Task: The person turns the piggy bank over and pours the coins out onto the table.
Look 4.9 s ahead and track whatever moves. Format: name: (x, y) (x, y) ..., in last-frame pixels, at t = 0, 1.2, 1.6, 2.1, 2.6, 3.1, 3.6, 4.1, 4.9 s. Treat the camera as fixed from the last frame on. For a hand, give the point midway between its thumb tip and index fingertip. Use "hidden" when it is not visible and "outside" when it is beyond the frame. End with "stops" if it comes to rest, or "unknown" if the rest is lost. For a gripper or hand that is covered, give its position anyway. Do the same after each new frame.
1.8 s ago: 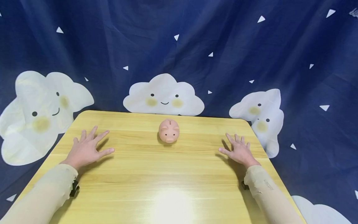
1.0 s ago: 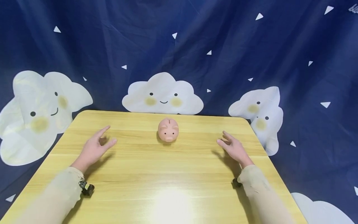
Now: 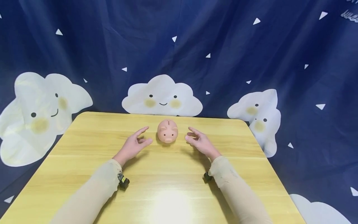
left hand: (148, 133) (163, 128) (161, 130) (158, 132) (158, 132) (158, 131) (160, 133) (157, 132) (162, 136)
right hand: (186, 132) (173, 129) (172, 130) (170, 135) (170, 134) (172, 131) (173, 131) (170, 134) (170, 133)

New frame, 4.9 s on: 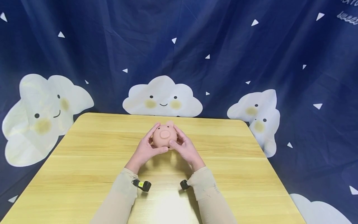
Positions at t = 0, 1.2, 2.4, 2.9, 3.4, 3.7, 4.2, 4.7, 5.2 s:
pink piggy bank: (164, 136) (166, 140) (162, 144) (160, 142) (158, 140) (159, 141) (161, 143) stops
round black plug: hidden (166, 147) (163, 140) (160, 140) (161, 139) (161, 141) (163, 143) (165, 146) (165, 145)
left hand: (162, 136) (163, 135) (162, 140) (161, 140) (162, 139) (164, 141) (166, 144) stops
right hand: (170, 133) (168, 133) (166, 137) (165, 137) (162, 141) (161, 142) (163, 144) (166, 149) (166, 146)

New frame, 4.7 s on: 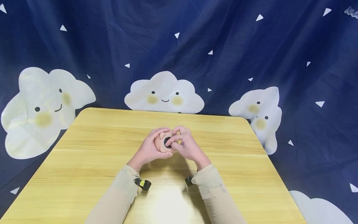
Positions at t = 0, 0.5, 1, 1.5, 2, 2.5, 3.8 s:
round black plug: (167, 142) (167, 141) (167, 142) (186, 132) (211, 138) stops
left hand: (170, 143) (169, 141) (170, 142) (165, 142) (166, 142) (166, 142) (161, 135)
right hand: (167, 145) (168, 142) (167, 142) (185, 133) (210, 137) (209, 136) (175, 133)

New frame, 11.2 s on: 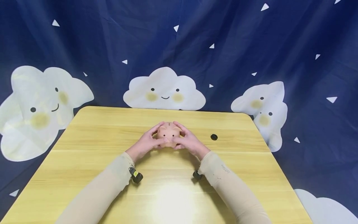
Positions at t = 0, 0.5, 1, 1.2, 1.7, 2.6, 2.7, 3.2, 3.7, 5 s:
pink piggy bank: (168, 134) (168, 133) (168, 134) (170, 121) (168, 132) (167, 132) (167, 132) (169, 120) (168, 131) (170, 119)
left hand: (164, 131) (165, 128) (165, 128) (166, 121) (165, 130) (164, 131) (164, 131) (165, 121) (165, 129) (166, 119)
right hand: (171, 130) (171, 128) (171, 127) (172, 121) (171, 130) (170, 131) (170, 131) (173, 121) (172, 129) (173, 120)

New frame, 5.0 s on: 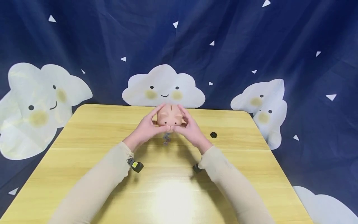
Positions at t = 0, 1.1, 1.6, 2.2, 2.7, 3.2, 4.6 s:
pink piggy bank: (169, 117) (170, 120) (168, 132) (169, 120) (169, 132) (171, 107) (167, 129)
left hand: (166, 118) (166, 121) (164, 131) (165, 120) (165, 130) (166, 110) (163, 121)
right hand: (173, 119) (174, 121) (171, 130) (174, 121) (172, 130) (176, 111) (172, 122)

